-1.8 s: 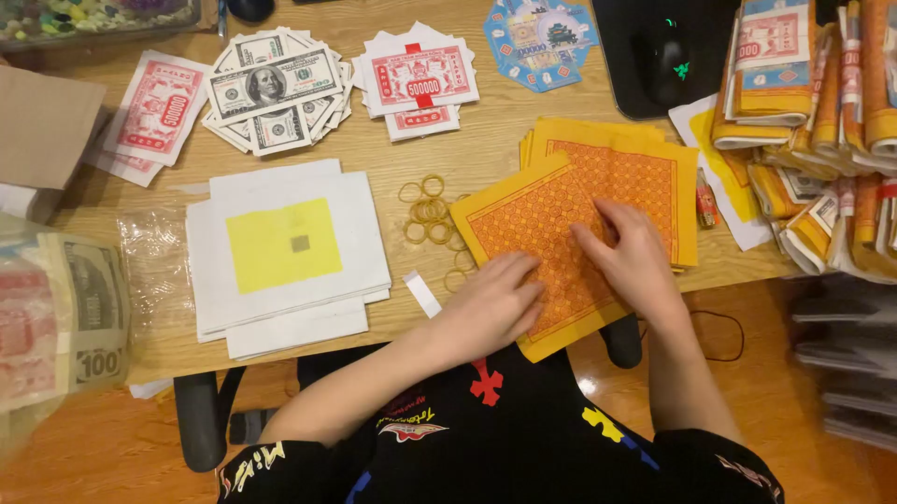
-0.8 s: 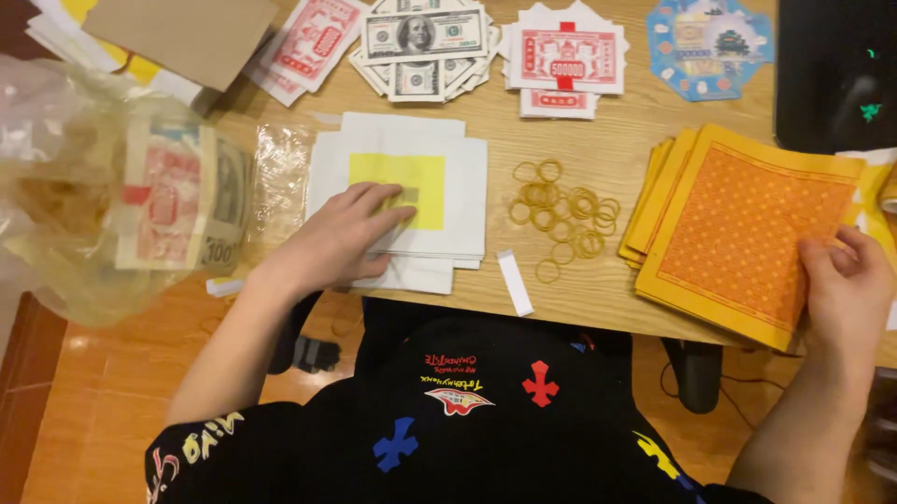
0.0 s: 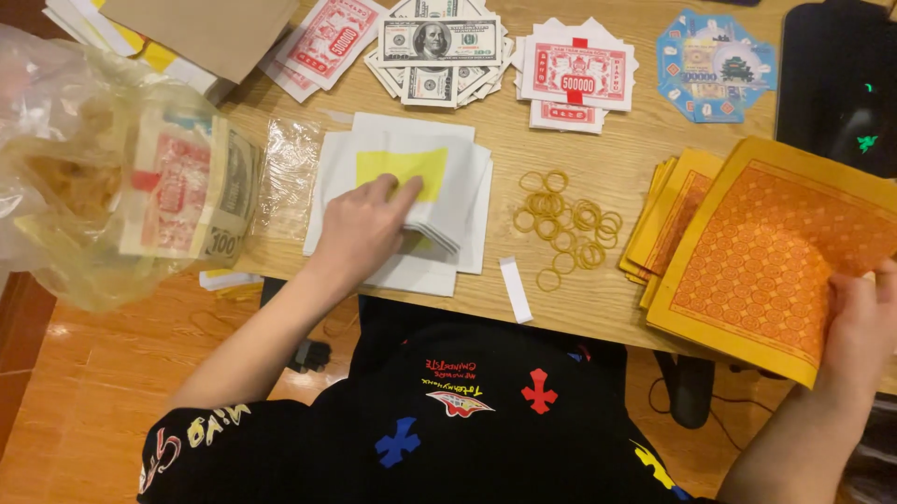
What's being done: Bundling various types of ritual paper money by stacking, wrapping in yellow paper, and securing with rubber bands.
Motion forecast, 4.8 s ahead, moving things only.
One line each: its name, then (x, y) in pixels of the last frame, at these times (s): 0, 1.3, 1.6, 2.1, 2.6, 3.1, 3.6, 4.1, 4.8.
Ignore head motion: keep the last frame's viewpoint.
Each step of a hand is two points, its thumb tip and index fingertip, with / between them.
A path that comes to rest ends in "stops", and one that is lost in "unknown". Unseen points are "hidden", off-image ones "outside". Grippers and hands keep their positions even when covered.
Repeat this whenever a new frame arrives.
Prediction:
orange patterned yellow joss paper: (778, 259) (761, 112) (736, 83) (645, 96) (647, 218) (667, 92) (637, 308) (570, 274) (316, 118)
white joss paper with yellow square: (401, 182) (609, 196) (603, 194) (604, 214) (601, 280) (619, 200) hidden hidden hidden
left hand: (386, 222)/(411, 184) (567, 159)/(555, 190) (548, 166)/(544, 184) (559, 178)/(559, 184) (597, 250)/(593, 212) (521, 198)/(531, 177) (464, 284)/(535, 293) (543, 270)/(572, 253) (306, 128)/(310, 106)
right hand: (840, 281)/(864, 262) (708, 219)/(726, 165) (671, 215)/(717, 161) (671, 227)/(706, 180) (652, 277)/(643, 268) (708, 228)/(687, 189) (810, 288)/(714, 275) (649, 180)/(609, 170) (442, 73)/(416, 21)

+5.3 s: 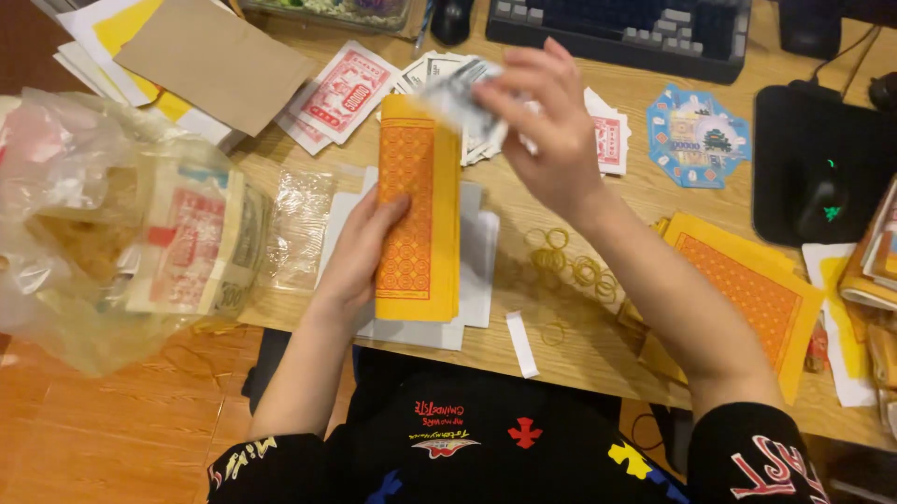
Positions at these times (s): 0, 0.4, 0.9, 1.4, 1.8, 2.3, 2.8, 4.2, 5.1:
orange patterned yellow joss paper: (418, 210) (482, 222) (470, 227) (471, 227) (465, 223) (507, 185) (489, 204) (476, 210) (537, 232)
imitation hundred-dollar note: (462, 101) (493, 227) (478, 228) (475, 228) (469, 223) (511, 195) (479, 210) (485, 212) (543, 252)
blue ritual banknote: (699, 134) (699, 134) (694, 127) (692, 126) (700, 112) (566, 198) (526, 217) hidden hidden
red and white 500000 note: (605, 141) (605, 141) (605, 141) (605, 141) (605, 141) (605, 141) (605, 141) (522, 204) (546, 257)
left hand: (407, 199)/(419, 186) (445, 199)/(472, 180) (463, 227)/(470, 197) (462, 225)/(473, 200) (456, 219)/(465, 193) (497, 197)/(498, 165) (475, 206)/(491, 179) (458, 211)/(455, 170) (526, 260)/(518, 214)
right hand: (501, 109)/(479, 86) (514, 238)/(486, 238) (708, 129)/(713, 114) (702, 149)/(708, 123) (745, 101)/(735, 84) (559, 180)/(557, 208) (529, 193)/(529, 220) (531, 230)/(496, 197) (563, 243)/(566, 219)

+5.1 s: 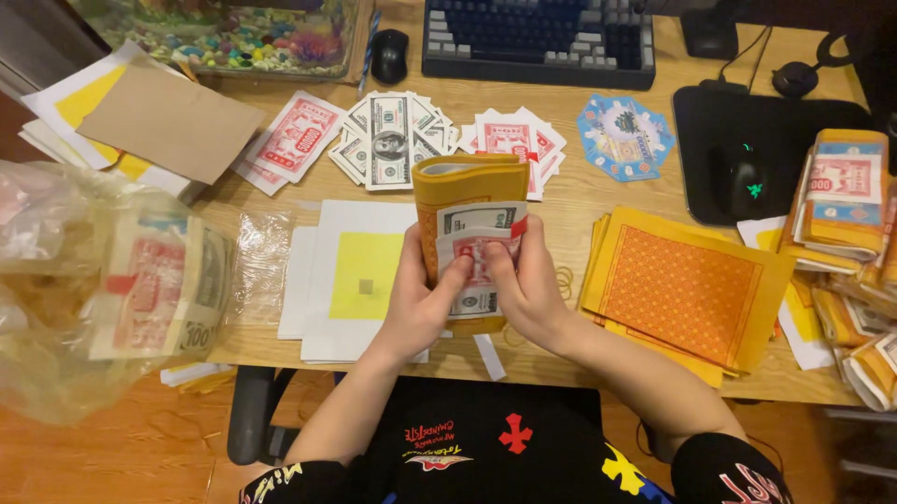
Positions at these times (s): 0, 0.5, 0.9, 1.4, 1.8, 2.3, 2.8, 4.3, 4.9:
orange patterned yellow joss paper: (471, 238) (468, 254) (423, 244) (438, 253) (484, 286) (489, 294) (458, 248) (523, 228) (541, 179)
imitation hundred-dollar note: (476, 255) (474, 273) (428, 255) (441, 263) (480, 295) (480, 304) (461, 259) hidden (526, 210)
red and white 500000 note: (481, 259) (478, 266) (439, 248) (452, 260) (489, 298) (492, 308) (470, 256) (545, 188) (533, 214)
yellow rubber band: hidden hidden hidden (515, 255) (537, 263) (542, 247) (548, 230) hidden hidden
left hand: (464, 265)/(450, 223) (461, 258)/(457, 228) (405, 227)/(413, 214) (420, 233)/(430, 209) (470, 262)/(488, 245) (475, 274)/(493, 253) (443, 228)/(451, 204) (466, 278)/(496, 243) (523, 191)/(522, 162)
right hand: (497, 245)/(498, 223) (483, 251)/(495, 238) (508, 273)/(509, 248) (524, 263)/(522, 253) (505, 274)/(505, 259) (542, 270)/(550, 284) (525, 264)/(522, 195) (565, 217)/(544, 212) (541, 202)/(569, 154)

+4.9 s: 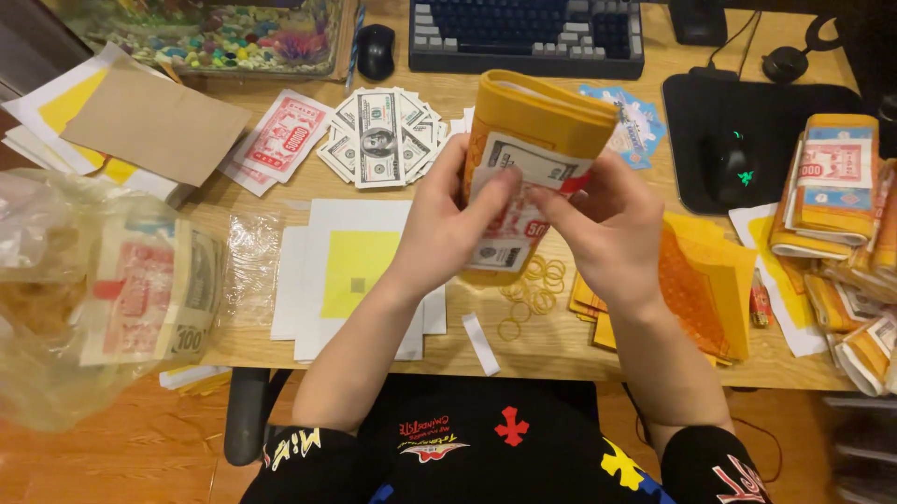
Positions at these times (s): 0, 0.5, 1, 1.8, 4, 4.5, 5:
orange patterned yellow joss paper: (530, 171) (497, 203) (494, 175) (519, 210) outside hidden hidden
imitation hundred-dollar note: (516, 203) (491, 213) (493, 193) (518, 230) hidden hidden hidden
red and white 500000 note: (523, 207) (504, 215) (502, 197) (527, 228) hidden hidden hidden
left hand: (511, 184)/(510, 155) (483, 155)/(499, 134) (476, 156)/(473, 130) (494, 191)/(504, 176) (402, 237)/(413, 239) (351, 227)/(366, 221) (331, 274)/(329, 256)
right hand: (531, 195)/(558, 145) (527, 198)/(559, 139) (525, 203)/(529, 153) (531, 215)/(522, 190) outside unknown

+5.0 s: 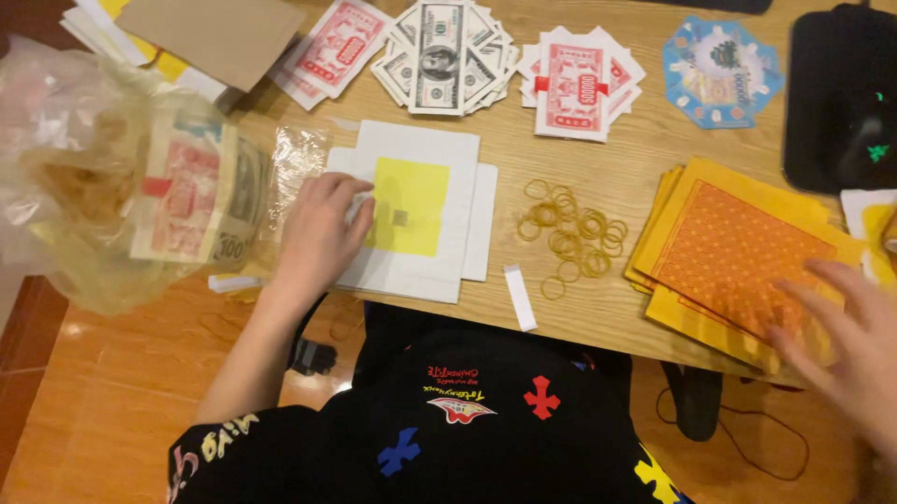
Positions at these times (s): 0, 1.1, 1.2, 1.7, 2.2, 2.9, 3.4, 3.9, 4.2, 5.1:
orange patterned yellow joss paper: (743, 259) (801, 234) (814, 199) (784, 162) (750, 173) (597, 273) (627, 201) (597, 326) (592, 367) (549, 211)
white joss paper with yellow square: (409, 209) (396, 192) (410, 164) (609, 210) (599, 206) (575, 307) (586, 268) (449, 322) hidden hidden
left hand: (373, 212)/(373, 192) (358, 184)/(361, 152) (371, 178)/(367, 123) (589, 183)/(559, 94) (585, 174)/(544, 96) (549, 299)/(564, 275) (496, 280)/(507, 235) (423, 288)/(516, 328) (535, 326)/(577, 294) (541, 214)/(542, 183)
right hand: (753, 329)/(754, 284) (786, 268)/(781, 218) (869, 241)/outside (734, 202)/(725, 171) (676, 198)/(681, 168) (618, 332)/(593, 247) (690, 252)/(705, 214) (729, 305)/(669, 316) (682, 301)/(641, 323) (564, 179)/(570, 131)

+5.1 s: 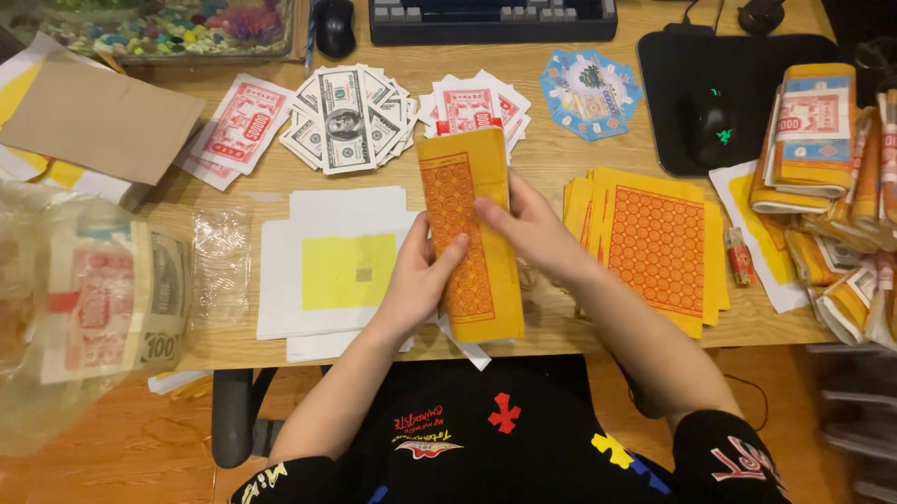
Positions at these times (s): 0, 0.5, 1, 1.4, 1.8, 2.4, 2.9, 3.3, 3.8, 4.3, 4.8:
orange patterned yellow joss paper: (471, 234) (438, 235) (426, 241) (441, 253) (446, 255) (559, 161) (567, 166) (547, 160) (546, 134) (672, 143) (683, 139)
blue ritual banknote: (590, 92) (581, 91) (602, 55) (458, 254) (451, 255) hidden hidden hidden hidden hidden hidden
imitation hundred-dollar note: (343, 120) (343, 120) (343, 120) (343, 120) (343, 120) (343, 120) (342, 111) (375, 87) (517, 153) (643, 149) (651, 147)
left hand: (465, 237)/(461, 209) (431, 231)/(432, 209) (415, 230)/(418, 207) (430, 234)/(442, 211) (435, 236)/(432, 204) (496, 211)/(502, 165) (360, 116)/(342, 107) (370, 112)/(380, 106) (517, 192)/(522, 166) (453, 139)/(470, 113) (454, 172)/(485, 132)
right hand: (478, 203)/(474, 160) (575, 106)/(590, 95) (620, 75)/(619, 78) (470, 236)/(461, 238) (469, 246)/(449, 251) (558, 180)/(573, 151) (572, 180)/(579, 153) (555, 163)/(559, 146) (536, 167)/(540, 138) (665, 150)/(688, 123) (678, 144)/(705, 115)

